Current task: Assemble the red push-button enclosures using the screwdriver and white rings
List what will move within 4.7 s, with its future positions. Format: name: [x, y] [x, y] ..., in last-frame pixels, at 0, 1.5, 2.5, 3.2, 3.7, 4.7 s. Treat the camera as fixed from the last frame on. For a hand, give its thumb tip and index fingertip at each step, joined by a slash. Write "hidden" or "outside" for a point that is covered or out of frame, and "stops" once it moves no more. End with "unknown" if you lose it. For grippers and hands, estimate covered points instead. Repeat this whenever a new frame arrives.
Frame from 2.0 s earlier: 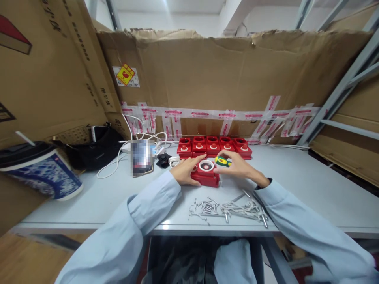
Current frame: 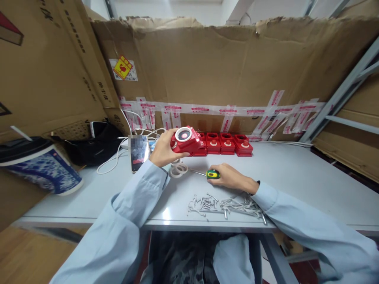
red push-button enclosure with white rings: [187, 141] [209, 168] [210, 173] stops
green and yellow screwdriver: [211, 174] [247, 191] [236, 150] [233, 151] stops
left hand: [188, 153]/[182, 131] [209, 180]/[207, 157] [209, 181]/[210, 158] [208, 182]/[210, 159] [232, 144]/[244, 135] [241, 141]/[231, 141]
right hand: [211, 181]/[211, 178] [252, 199]/[248, 195] [232, 141]/[236, 138] [226, 142]/[231, 140] [223, 147]/[227, 136] [220, 179]/[209, 163]

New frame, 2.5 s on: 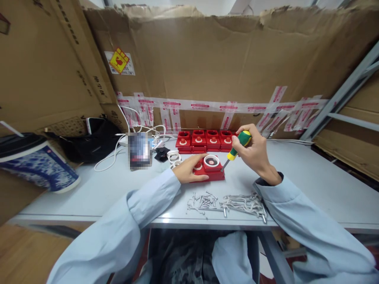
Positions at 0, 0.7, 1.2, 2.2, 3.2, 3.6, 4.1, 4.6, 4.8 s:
green and yellow screwdriver: [236, 148] [233, 148] [232, 147] [231, 149] [230, 144] [229, 147] [230, 147] [227, 145] [227, 145]
left hand: [208, 179]/[209, 155] [208, 179]/[210, 156] [232, 142]/[246, 132] [242, 138]/[232, 138] [245, 132]/[228, 136] [235, 141]/[242, 136] [239, 142]/[245, 137] [240, 144]/[237, 133] [240, 142]/[241, 132]
right hand: [233, 139]/[237, 135] [226, 140]/[232, 137] [223, 145]/[227, 133] [219, 177]/[208, 160] [222, 156]/[223, 150] [225, 152]/[221, 147] [226, 149]/[224, 141] [223, 153]/[225, 143] [224, 151]/[227, 146]

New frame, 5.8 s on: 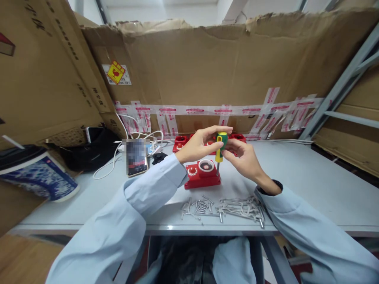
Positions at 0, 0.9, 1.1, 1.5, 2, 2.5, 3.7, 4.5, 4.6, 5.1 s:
red push-button enclosure with white rings: [203, 175] [203, 175] [203, 175] [203, 175] [203, 175] [205, 180] [211, 179] stops
green and yellow screwdriver: [220, 148] [221, 148] [220, 146] [220, 147] [227, 143] [242, 136] [235, 141] [226, 148] [225, 148] [225, 145]
left hand: [230, 145]/[236, 133] [229, 147]/[233, 132] [231, 148]/[229, 132] [232, 147]/[229, 132] [221, 172]/[220, 159] [220, 177]/[215, 175] [202, 178]/[220, 167] [201, 177]/[218, 165] [201, 176]/[217, 166] [219, 190]/[214, 173]
right hand: [220, 152]/[218, 145] [218, 154]/[218, 144] [216, 157]/[219, 145] [216, 156]/[219, 145] [224, 149]/[226, 141] [237, 142]/[241, 135] [230, 147]/[240, 126] [223, 154]/[225, 132] [221, 152]/[223, 134] [218, 149]/[223, 137]

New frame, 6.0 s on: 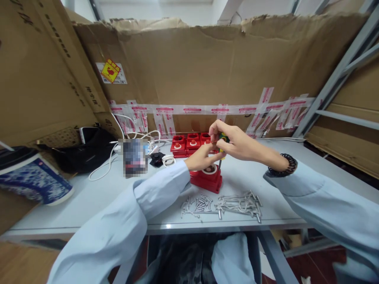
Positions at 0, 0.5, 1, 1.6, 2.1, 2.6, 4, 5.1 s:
left hand: [228, 156]/[226, 153] [227, 159]/[226, 152] [224, 158]/[224, 153] [224, 159]/[224, 151] [224, 153]/[223, 152] [224, 153]/[222, 154] [226, 157]/[217, 154] [226, 158]/[225, 154]
right hand: [221, 143]/[213, 139] [216, 144]/[217, 141] [219, 141]/[224, 136] [216, 145]/[218, 140] [215, 145]/[219, 139] [219, 147]/[222, 142] [218, 147]/[220, 136] [218, 146]/[221, 130]

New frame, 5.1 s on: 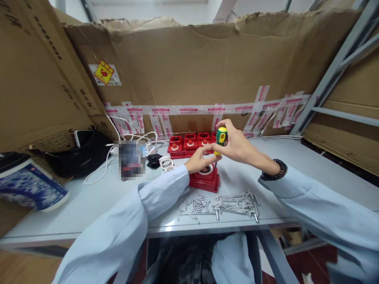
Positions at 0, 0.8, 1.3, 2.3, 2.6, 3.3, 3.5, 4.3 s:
green and yellow screwdriver: [220, 143] [219, 142] [227, 132] [237, 136] [235, 138] [228, 137] [226, 135] [202, 147]
left hand: [223, 157]/[221, 153] [220, 154]/[219, 152] [215, 166]/[221, 156] unknown
right hand: [214, 146]/[217, 129] [217, 145]/[219, 131] [227, 134]/[226, 120] [235, 138]/[236, 124] [234, 139]/[234, 126] [225, 139]/[224, 127] [224, 136]/[224, 123] [196, 149]/[199, 136]

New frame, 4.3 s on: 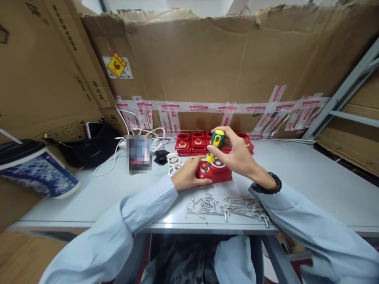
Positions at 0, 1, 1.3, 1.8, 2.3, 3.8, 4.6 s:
green and yellow screwdriver: [214, 147] [200, 153] [202, 156] [201, 159] [202, 156] stops
right hand: [209, 148]/[212, 135] [185, 147]/[204, 146] [194, 145]/[204, 149] [198, 150]/[192, 147] [195, 153]/[197, 147] [198, 154]/[193, 139] [202, 153]/[191, 139]

